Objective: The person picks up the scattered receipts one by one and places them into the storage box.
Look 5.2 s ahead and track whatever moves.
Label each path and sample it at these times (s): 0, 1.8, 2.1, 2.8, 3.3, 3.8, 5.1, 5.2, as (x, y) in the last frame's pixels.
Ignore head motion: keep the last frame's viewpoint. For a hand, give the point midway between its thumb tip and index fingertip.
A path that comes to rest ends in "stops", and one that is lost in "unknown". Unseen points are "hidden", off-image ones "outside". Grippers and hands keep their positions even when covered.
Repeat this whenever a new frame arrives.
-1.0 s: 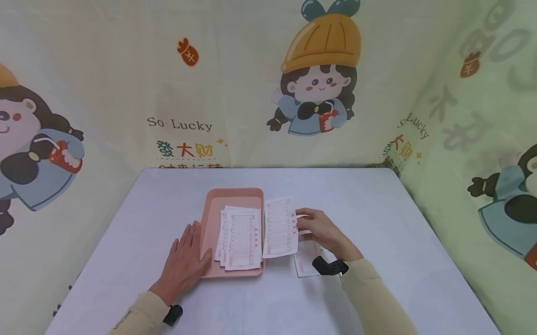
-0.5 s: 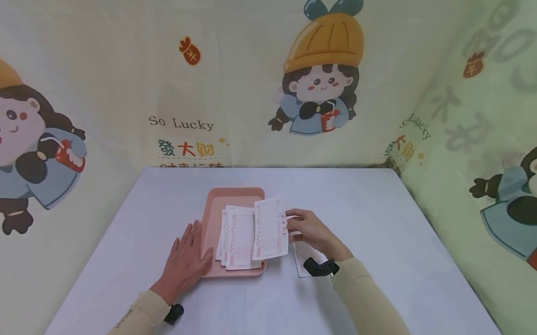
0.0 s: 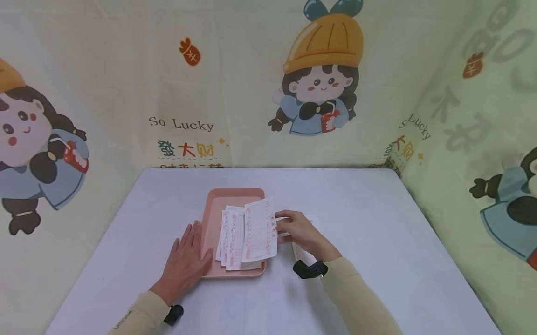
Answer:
white receipt with red print: (260, 231) (244, 240) stops
white receipt with red print: (304, 255) (304, 255) (304, 255) (304, 255) (304, 255) (312, 247) (297, 242) (297, 242)
right hand: (271, 223) (297, 227) (302, 227) (320, 230) (330, 232) (326, 238) (313, 235) (312, 236)

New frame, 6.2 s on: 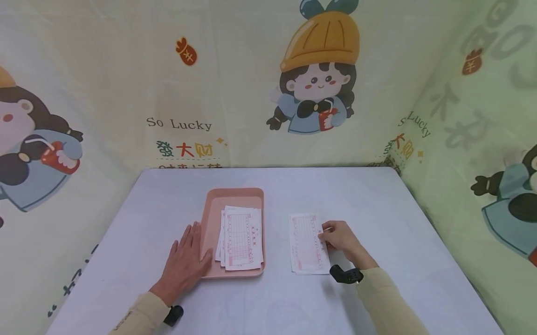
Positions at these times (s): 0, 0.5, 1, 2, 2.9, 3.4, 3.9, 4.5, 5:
white receipt with red print: (310, 243) (315, 244) (309, 238) (299, 229) (282, 228) (271, 231) (262, 238) (253, 239) (245, 242)
right hand: (321, 236) (324, 233) (322, 228) (314, 221) (296, 220) (283, 222) (275, 226) (267, 228) (259, 230)

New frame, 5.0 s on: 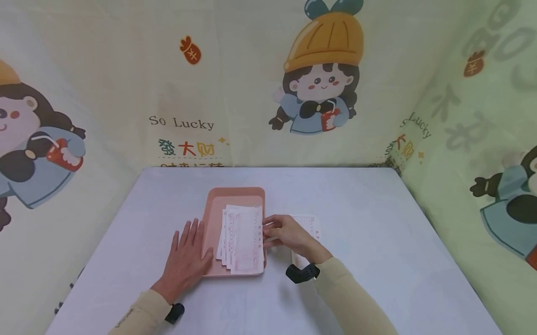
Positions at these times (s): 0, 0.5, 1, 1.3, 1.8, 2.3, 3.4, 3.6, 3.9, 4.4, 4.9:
white receipt with red print: (308, 227) (308, 227) (308, 227) (308, 227) (308, 227) (308, 227) (308, 227) (308, 227) (308, 227) (307, 242) (306, 242)
right hand: (262, 230) (267, 230) (284, 229) (290, 229) (298, 229) (306, 228) (320, 231) (320, 233) (322, 234) (326, 237) (322, 238)

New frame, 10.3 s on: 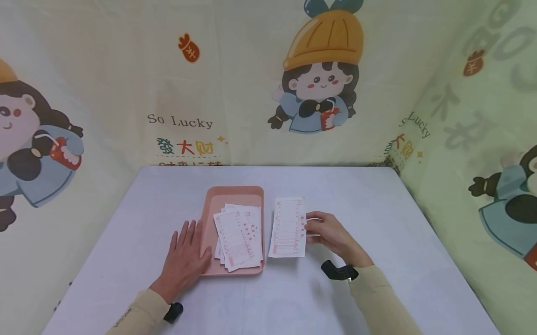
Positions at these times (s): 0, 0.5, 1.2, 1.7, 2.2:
white receipt with red print: (288, 228) (276, 230) (260, 233) (252, 233) hidden
right hand: (303, 223) (289, 224) (273, 225) (265, 225) unknown

